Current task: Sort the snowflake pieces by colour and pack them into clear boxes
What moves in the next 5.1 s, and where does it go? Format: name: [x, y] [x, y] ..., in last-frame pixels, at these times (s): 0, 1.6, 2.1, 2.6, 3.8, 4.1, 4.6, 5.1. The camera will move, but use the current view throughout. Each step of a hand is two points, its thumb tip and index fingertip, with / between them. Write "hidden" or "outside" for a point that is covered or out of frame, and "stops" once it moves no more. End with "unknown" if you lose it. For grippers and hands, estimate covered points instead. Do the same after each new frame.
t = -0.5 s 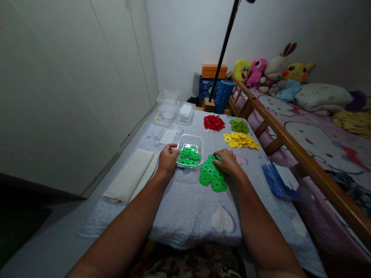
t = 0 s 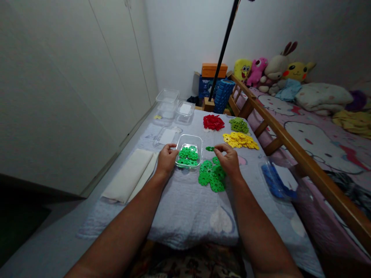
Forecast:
green snowflake piece: hidden [216, 159] [203, 149] [196, 152] hidden hidden hidden hidden
green snowflake piece: hidden hidden hidden hidden hidden [207, 148] [199, 151] hidden
right hand: [215, 150]/[213, 151] [217, 162]/[217, 158] [208, 150]/[207, 151] [199, 152]/[198, 153] unknown

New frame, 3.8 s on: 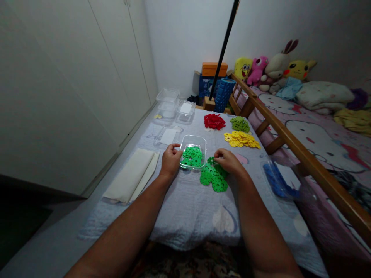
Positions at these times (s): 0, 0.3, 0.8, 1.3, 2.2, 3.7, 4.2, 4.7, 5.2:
green snowflake piece: hidden [209, 148] [200, 151] hidden hidden hidden hidden hidden hidden
green snowflake piece: hidden hidden hidden hidden hidden hidden [211, 166] [208, 150] [189, 145]

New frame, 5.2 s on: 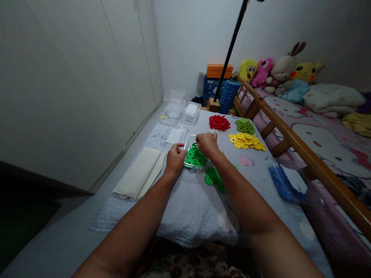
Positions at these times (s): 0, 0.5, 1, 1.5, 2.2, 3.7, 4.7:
green snowflake piece: hidden hidden [231, 168] [233, 164] [201, 145] hidden hidden
right hand: [199, 142]/[197, 143] [217, 147]/[215, 147] [235, 172]/[232, 169] [234, 163]/[236, 162] [203, 143]/[201, 144] [230, 167]/[228, 169] [218, 169]/[215, 168]

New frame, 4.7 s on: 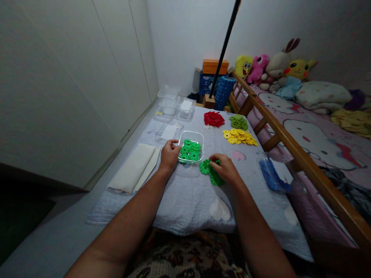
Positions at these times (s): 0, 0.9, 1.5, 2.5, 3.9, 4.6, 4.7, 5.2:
green snowflake piece: [216, 162] [195, 147] hidden hidden hidden hidden hidden hidden
green snowflake piece: hidden hidden [208, 165] [200, 144] hidden hidden hidden hidden
green snowflake piece: hidden hidden hidden hidden [218, 160] [198, 146] [192, 145] hidden
right hand: [211, 164]/[208, 163] [194, 148]/[191, 147] [205, 171]/[204, 164] [205, 144]/[203, 145] [219, 163]/[218, 161] [201, 147]/[199, 148] [197, 147]/[194, 147] [194, 143]/[191, 143]

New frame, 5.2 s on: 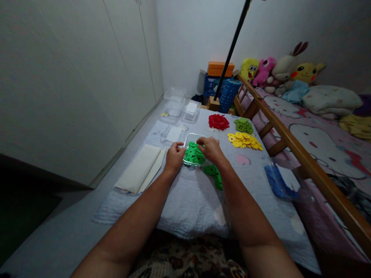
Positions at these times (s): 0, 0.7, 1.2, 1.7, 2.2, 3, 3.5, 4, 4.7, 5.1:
green snowflake piece: hidden [215, 167] [216, 157] [197, 144] [195, 144] hidden hidden hidden hidden hidden
green snowflake piece: hidden hidden hidden hidden hidden [207, 169] [219, 162] [205, 144] hidden hidden
right hand: [198, 146]/[195, 145] [212, 173]/[211, 167] [220, 156]/[219, 158] [201, 142]/[199, 142] [198, 141]/[196, 142] [209, 172]/[208, 166] [215, 167]/[214, 167] [209, 144]/[208, 145] [210, 144]/[208, 144] [221, 164]/[219, 159]

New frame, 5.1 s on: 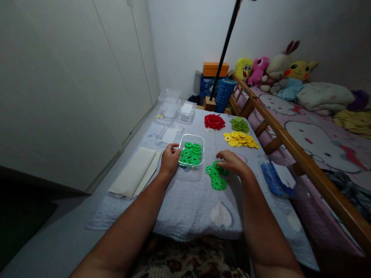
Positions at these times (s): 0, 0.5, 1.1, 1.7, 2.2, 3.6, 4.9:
green snowflake piece: [217, 164] [216, 163] [216, 158] [194, 152] hidden hidden hidden
right hand: [217, 164]/[215, 159] [217, 167]/[215, 162] [214, 161]/[213, 156] [194, 156]/[192, 151] [202, 150]/[201, 144] [201, 146]/[200, 146] [222, 170]/[219, 165]

